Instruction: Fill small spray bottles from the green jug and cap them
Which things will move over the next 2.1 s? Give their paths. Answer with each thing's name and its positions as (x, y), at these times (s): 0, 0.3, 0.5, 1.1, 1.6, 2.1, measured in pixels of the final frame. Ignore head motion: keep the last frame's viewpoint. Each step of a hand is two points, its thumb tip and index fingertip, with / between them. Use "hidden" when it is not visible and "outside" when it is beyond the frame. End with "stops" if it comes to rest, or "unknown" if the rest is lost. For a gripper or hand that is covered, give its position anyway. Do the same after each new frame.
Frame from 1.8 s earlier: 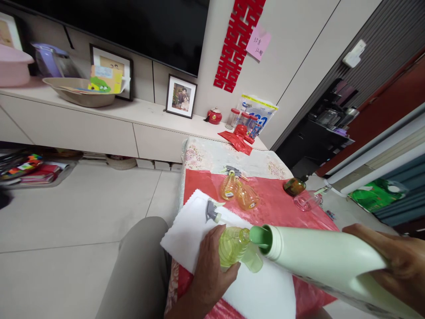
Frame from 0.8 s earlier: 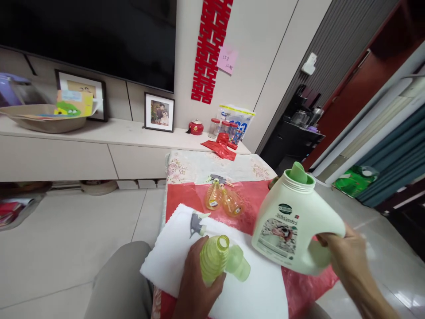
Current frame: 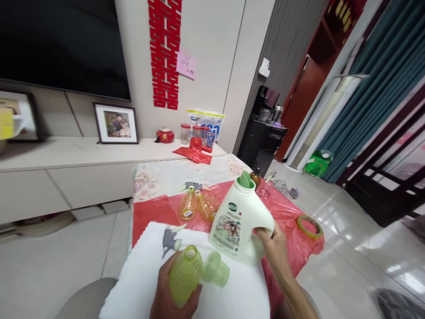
ribbed yellow spray bottle: (185, 276) (185, 275) (166, 286) (136, 297) (167, 294) (191, 292)
grey trigger spray head: (171, 240) (171, 240) (171, 240) (170, 240) (238, 177) (223, 221)
left hand: (197, 277)/(179, 254) (194, 282)/(176, 256) (175, 292)/(154, 267) (151, 296)/(123, 279) (175, 304)/(157, 270) (193, 314)/(179, 268)
right hand: (259, 226)/(260, 223) (275, 242)/(286, 226) (218, 253)/(212, 249) (169, 251)/(175, 239) (229, 204)/(232, 186) (220, 244)/(216, 223)

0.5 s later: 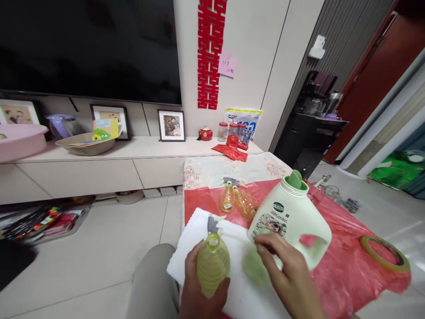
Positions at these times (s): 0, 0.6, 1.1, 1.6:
ribbed yellow spray bottle: (212, 264) (191, 265) (214, 271) (234, 277)
grey trigger spray head: (213, 223) (212, 226) (301, 175) (277, 217)
left hand: (220, 272)/(202, 245) (202, 268)/(181, 247) (221, 283)/(205, 248) (236, 297)/(223, 252)
right hand: (261, 249)/(254, 244) (211, 235)/(216, 227) (286, 202)/(288, 184) (271, 240)/(266, 218)

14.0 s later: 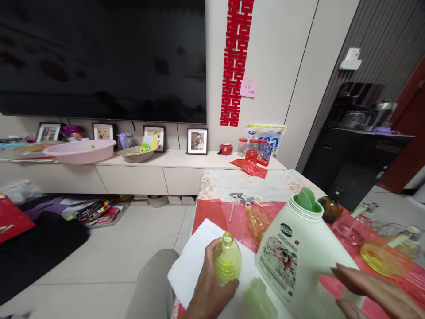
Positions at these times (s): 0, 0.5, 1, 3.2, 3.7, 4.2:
pale green detergent jug: (305, 261) (305, 261) (305, 261) (345, 294) (341, 291) hidden
ribbed yellow spray bottle: (227, 259) (233, 257) (234, 255) stops
left hand: (231, 282)/(220, 242) (238, 277)/(225, 241) (238, 273)/(226, 239) (238, 275)/(229, 240) stops

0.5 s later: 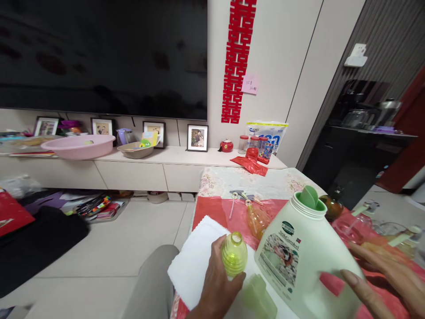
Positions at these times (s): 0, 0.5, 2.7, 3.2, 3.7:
pale green detergent jug: (305, 260) (305, 260) (346, 292) (342, 290) hidden

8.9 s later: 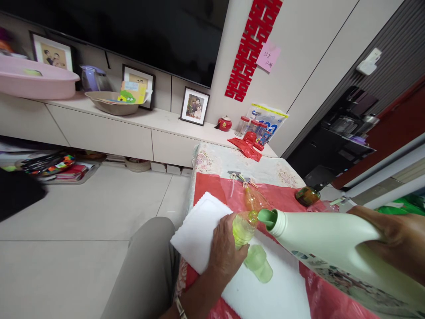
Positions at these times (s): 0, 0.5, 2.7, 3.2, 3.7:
right hand: (374, 245)/(343, 226) (375, 247)/(346, 229) (373, 242)/(346, 222) (373, 249)/(344, 230) (362, 246)/(347, 234)

